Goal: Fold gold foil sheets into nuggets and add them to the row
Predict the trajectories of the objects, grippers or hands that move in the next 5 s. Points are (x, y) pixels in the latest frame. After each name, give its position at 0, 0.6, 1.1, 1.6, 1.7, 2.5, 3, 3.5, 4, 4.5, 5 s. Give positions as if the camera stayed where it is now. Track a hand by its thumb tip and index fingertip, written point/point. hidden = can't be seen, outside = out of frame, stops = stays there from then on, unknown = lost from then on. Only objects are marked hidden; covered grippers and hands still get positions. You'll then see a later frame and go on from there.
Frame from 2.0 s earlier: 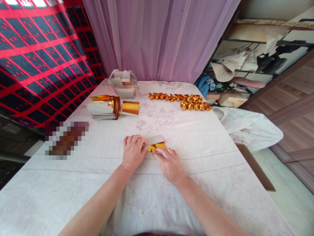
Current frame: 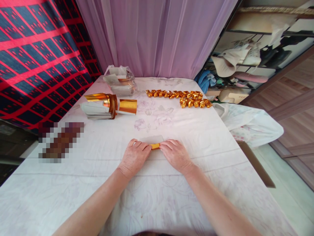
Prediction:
gold foil sheet with white backing: (155, 143) (152, 151) (152, 151) (152, 150) stops
left hand: (150, 149)/(150, 149) (147, 159)/(150, 152) (151, 157)/(153, 154) (152, 155)/(152, 154) stops
right hand: (161, 148)/(159, 149) (161, 159)/(156, 158) (160, 159)/(157, 158) (160, 158)/(157, 157) (160, 158)/(157, 157) (161, 156)/(160, 156) stops

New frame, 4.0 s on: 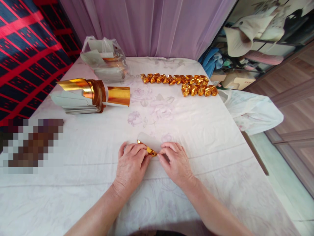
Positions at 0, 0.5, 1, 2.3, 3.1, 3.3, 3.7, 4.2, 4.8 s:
right hand: (160, 153)/(159, 155) (160, 153)/(160, 155) (160, 153)/(159, 155) (161, 163)/(155, 155) (161, 163)/(156, 154) (164, 163)/(157, 154) (158, 163)/(154, 150) stops

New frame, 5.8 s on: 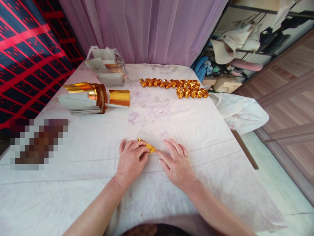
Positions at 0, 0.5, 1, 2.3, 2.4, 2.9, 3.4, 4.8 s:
gold foil sheet with white backing: (149, 144) (150, 145) (149, 144) (149, 143) (149, 143) (149, 145) (148, 147) (152, 150)
left hand: (145, 152)/(149, 153) (152, 149)/(149, 153) (144, 151)/(147, 150) (150, 161)/(153, 152) (148, 162)/(152, 152) (141, 155)/(147, 148) (139, 146)/(143, 143) (145, 150)/(146, 151)
right hand: (160, 158)/(156, 151) (158, 159)/(155, 151) (159, 159)/(155, 151) (159, 158)/(155, 151) (159, 158)/(154, 151) (159, 156)/(155, 151) (158, 152)/(156, 151) (160, 150)/(156, 150)

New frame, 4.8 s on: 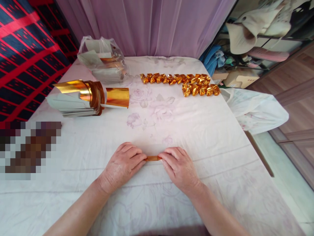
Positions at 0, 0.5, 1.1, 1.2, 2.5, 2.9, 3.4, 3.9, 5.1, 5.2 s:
left hand: (145, 159)/(146, 159) (144, 156)/(143, 157) (144, 157)/(140, 161) (144, 157)/(140, 160) (143, 155)/(138, 158) (142, 154)/(143, 153) (145, 156)/(146, 153) (144, 156)/(146, 154) (138, 157)/(140, 154) (140, 158)/(140, 154)
right hand: (162, 158)/(158, 157) (163, 155)/(161, 156) (163, 154)/(163, 157) (162, 153)/(164, 157) (163, 151)/(166, 156) (165, 154)/(159, 155) (153, 154)/(159, 156) (166, 151)/(167, 153) stops

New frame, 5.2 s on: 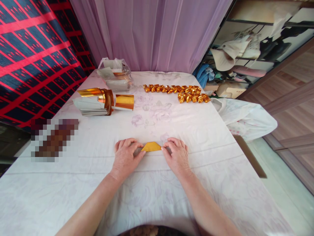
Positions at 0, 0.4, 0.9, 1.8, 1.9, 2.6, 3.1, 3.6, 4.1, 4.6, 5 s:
left hand: (142, 150)/(142, 148) (141, 150)/(145, 151) (140, 144)/(146, 144) (146, 154)/(147, 153) (146, 153)/(148, 153) (146, 151)/(146, 146) (147, 149)/(150, 145) (146, 149)/(149, 144) (146, 153)/(149, 145) (146, 154)/(146, 155) (145, 155)/(147, 155)
right hand: (164, 147)/(163, 148) (169, 147)/(165, 145) (169, 147)/(164, 144) (157, 155)/(156, 150) (159, 154)/(155, 150) (159, 155)/(156, 155) (162, 159)/(153, 156) (157, 157)/(152, 156) (155, 159)/(152, 159) (155, 156)/(154, 158) (155, 154)/(155, 156)

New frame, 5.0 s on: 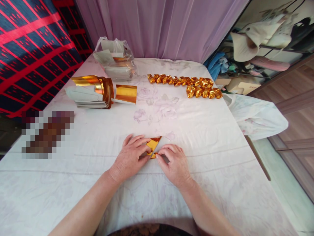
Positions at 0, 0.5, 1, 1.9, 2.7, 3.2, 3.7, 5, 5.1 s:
right hand: (159, 154)/(158, 157) (159, 153)/(158, 156) (158, 153)/(158, 155) (158, 153)/(158, 153) (164, 153)/(163, 154) (158, 154)/(161, 153) (166, 152)/(164, 154) (167, 152)/(161, 153) (163, 154)/(158, 155)

